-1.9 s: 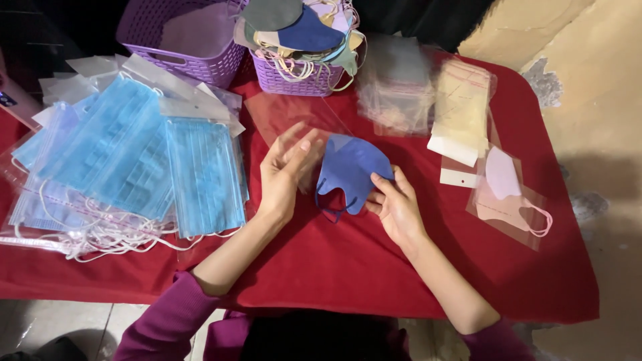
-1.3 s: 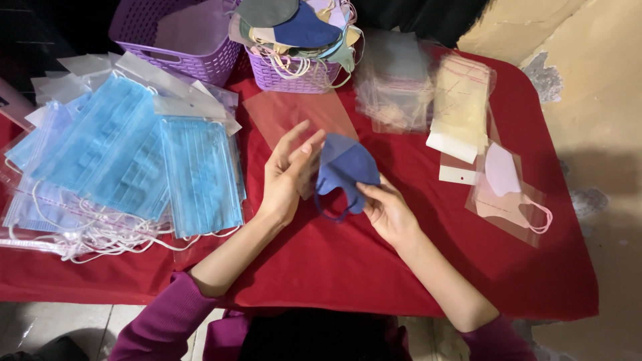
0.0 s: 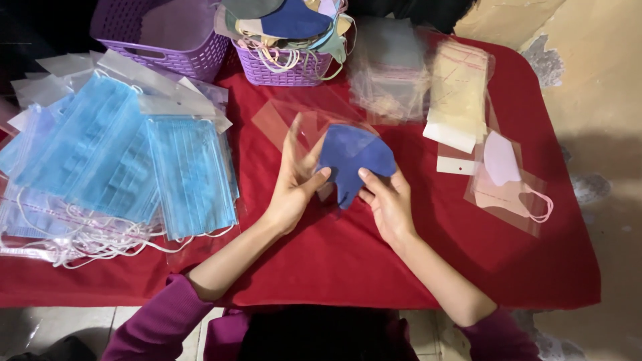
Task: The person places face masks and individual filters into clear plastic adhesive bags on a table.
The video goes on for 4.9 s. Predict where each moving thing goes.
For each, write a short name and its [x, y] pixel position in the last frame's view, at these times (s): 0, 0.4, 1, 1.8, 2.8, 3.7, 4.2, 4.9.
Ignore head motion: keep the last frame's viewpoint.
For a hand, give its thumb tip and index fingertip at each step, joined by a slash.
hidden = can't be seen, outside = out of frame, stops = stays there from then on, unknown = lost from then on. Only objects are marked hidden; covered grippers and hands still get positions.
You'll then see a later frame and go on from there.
blue folded face mask: [354, 157] [360, 154] [351, 152] [345, 144] [347, 152] [348, 165] [343, 167] [314, 154]
clear plastic adhesive bag: [313, 138] [305, 133] [303, 132] [299, 132] [304, 135] [326, 144] [323, 146] [298, 141]
left hand: [327, 169]/[298, 117] [324, 167]/[290, 113] [317, 157]/[304, 117] [313, 157]/[296, 116] [320, 165]/[304, 125] [334, 176]/[332, 130] [318, 157]/[327, 130] [275, 144]/[287, 127]
right hand: [360, 170]/[369, 161] [358, 174]/[365, 170] [360, 171]/[361, 161] [347, 190]/[343, 183] [356, 182]/[358, 180] [364, 176]/[368, 162] [357, 180]/[365, 163] [323, 219]/[317, 195]

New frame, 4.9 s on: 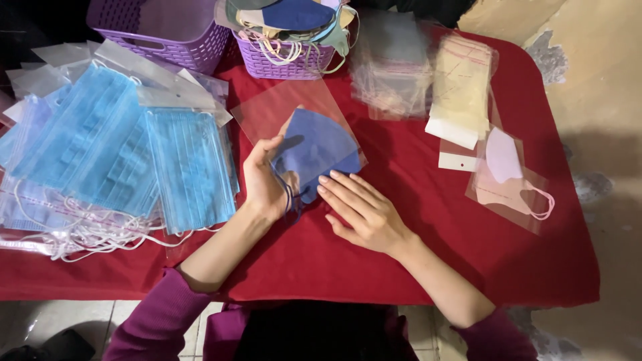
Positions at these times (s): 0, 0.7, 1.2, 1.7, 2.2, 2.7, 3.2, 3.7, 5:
blue folded face mask: [316, 148] [324, 142] [333, 145] [337, 143] [339, 144] [338, 145] [335, 144] [339, 144] [348, 138]
clear plastic adhesive bag: [300, 135] [312, 138] [326, 148] [331, 152] [332, 153] [334, 152] [331, 149] [333, 148] [343, 146]
left hand: [277, 138]/[288, 121] [292, 146]/[317, 145] [307, 153]/[326, 161] [309, 159]/[318, 173] [309, 154]/[325, 167] [317, 162]/[330, 179] [320, 159]/[338, 155] [330, 167]/[337, 136] [325, 153]/[325, 155]
right hand: [324, 214]/[319, 190] [309, 226]/[309, 181] [310, 226]/[312, 176] [308, 223]/[316, 173] [306, 229]/[314, 175] [306, 228]/[317, 171] [311, 219]/[325, 164] [314, 220]/[328, 166] [372, 160]/[373, 152]

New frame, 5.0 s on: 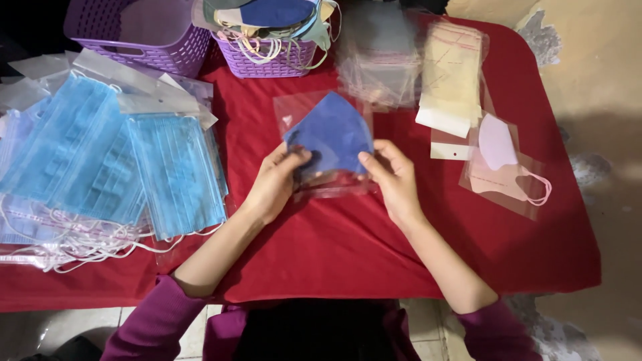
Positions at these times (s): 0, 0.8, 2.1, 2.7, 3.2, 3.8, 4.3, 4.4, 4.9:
blue folded face mask: [330, 135] [480, 136] [496, 173] stops
clear plastic adhesive bag: [325, 143] [478, 141] [498, 178] stops
blue folded face mask: [277, 11] [277, 11] [277, 11] [277, 11] [277, 11] [277, 11] [271, 6] [270, 8] outside
clear plastic adhesive bag: hidden hidden [381, 80] [353, 94] [295, 142] [305, 146] [305, 145] [304, 144] [296, 136]
left hand: [311, 152]/[311, 153] [301, 158]/[314, 141] [277, 145]/[289, 129] [285, 131]/[298, 129] [289, 152]/[283, 124] [289, 150]/[288, 129] [289, 146]/[288, 126] [289, 146]/[288, 127] [284, 141]/[280, 124]
right hand: [359, 156]/[360, 147] [517, 144]/[519, 128] [392, 60]/[393, 51] [351, 118]/[344, 108] [311, 124]/[303, 103] [287, 31]/[282, 24] [293, 23]/[282, 10] [291, 22]/[284, 12] outside

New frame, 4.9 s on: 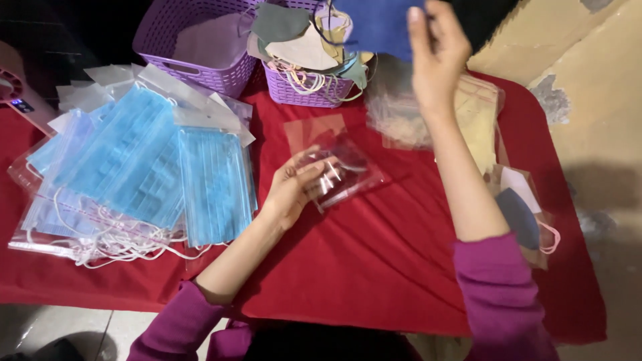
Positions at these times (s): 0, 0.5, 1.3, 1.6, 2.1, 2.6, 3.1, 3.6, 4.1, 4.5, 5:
blue folded face mask: [381, 22] [412, 145] [391, 161] [399, 160] [376, 171] [366, 179] [375, 175] [382, 174] [379, 175] [380, 175] [377, 166]
clear plastic adhesive bag: [333, 163] [310, 150] [311, 150] [311, 150] [310, 148] [314, 150] [325, 164] [326, 164] [329, 169] [328, 164] [327, 165]
left hand: [322, 167]/[319, 150] [306, 153]/[298, 133] [309, 151]/[300, 130] [310, 151]/[301, 129] [316, 155]/[304, 128] [324, 160]/[311, 128] [339, 175]/[337, 139] [340, 176]/[335, 136] [346, 189]/[341, 145] [342, 184]/[341, 146] [343, 185]/[337, 141]
right hand: [414, 14]/[414, 11] [453, 147]/[447, 141] [417, 168]/[418, 160] [427, 166]/[430, 158] [405, 177]/[408, 167] [391, 181]/[391, 172] [399, 173]/[395, 166] [384, 185]/[399, 161] [378, 187]/[403, 159] [386, 183]/[413, 153] [373, 199]/[414, 153]

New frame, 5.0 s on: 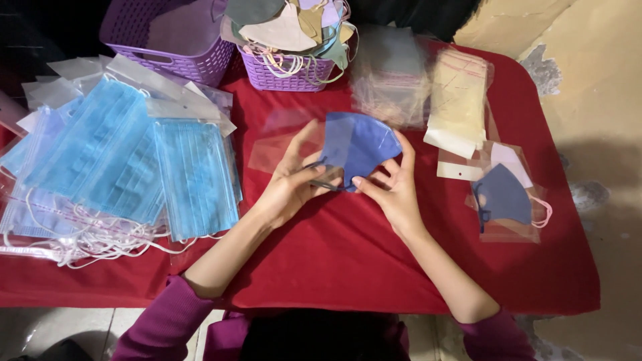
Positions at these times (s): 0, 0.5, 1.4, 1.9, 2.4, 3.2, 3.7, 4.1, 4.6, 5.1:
blue folded face mask: [358, 146] [359, 151] [343, 149] [353, 166] [357, 165] [356, 154] [358, 156] [353, 158] [348, 155] [346, 148]
clear plastic adhesive bag: [306, 148] [311, 152] [319, 145] [321, 147] [332, 148] [332, 149] [338, 159] [339, 157] [344, 159] [347, 157]
left hand: [324, 168]/[315, 123] [330, 179]/[320, 127] [327, 173]/[320, 125] [328, 177]/[331, 142] [330, 171]/[335, 139] [332, 171]/[331, 139] [342, 179]/[343, 150] [335, 175]/[339, 152] [336, 177]/[339, 159] [344, 175]/[341, 173]
right hand: [356, 181]/[396, 131] [371, 166]/[397, 132] [366, 170]/[384, 152] [376, 162]/[384, 135] [372, 162]/[378, 150] [360, 170]/[379, 140] [360, 166]/[376, 149] [368, 160]/[375, 155] [368, 164]/[374, 160] [365, 163]/[371, 160]

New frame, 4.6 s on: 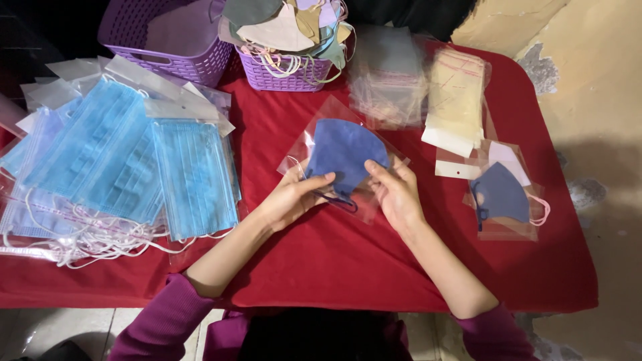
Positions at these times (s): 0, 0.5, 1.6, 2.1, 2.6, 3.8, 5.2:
blue folded face mask: [346, 153] [344, 146] [411, 142] [483, 190] stops
clear plastic adhesive bag: [342, 157] [345, 155] [409, 148] [483, 192] stops
clear plastic adhesive bag: hidden hidden hidden hidden hidden [382, 92] [320, 161]
left hand: [335, 175]/[338, 157] [342, 173]/[340, 171] [326, 163]/[332, 151] [307, 158]/[317, 144] [299, 153]/[309, 140] [298, 150]/[310, 139] [300, 147]/[304, 139]
right hand: [366, 163]/[372, 158] [363, 161]/[369, 158] [452, 141]/[458, 128] [464, 129]/[463, 111] [313, 49]/[299, 33] [379, 77]/[383, 74] [315, 63]/[310, 46]

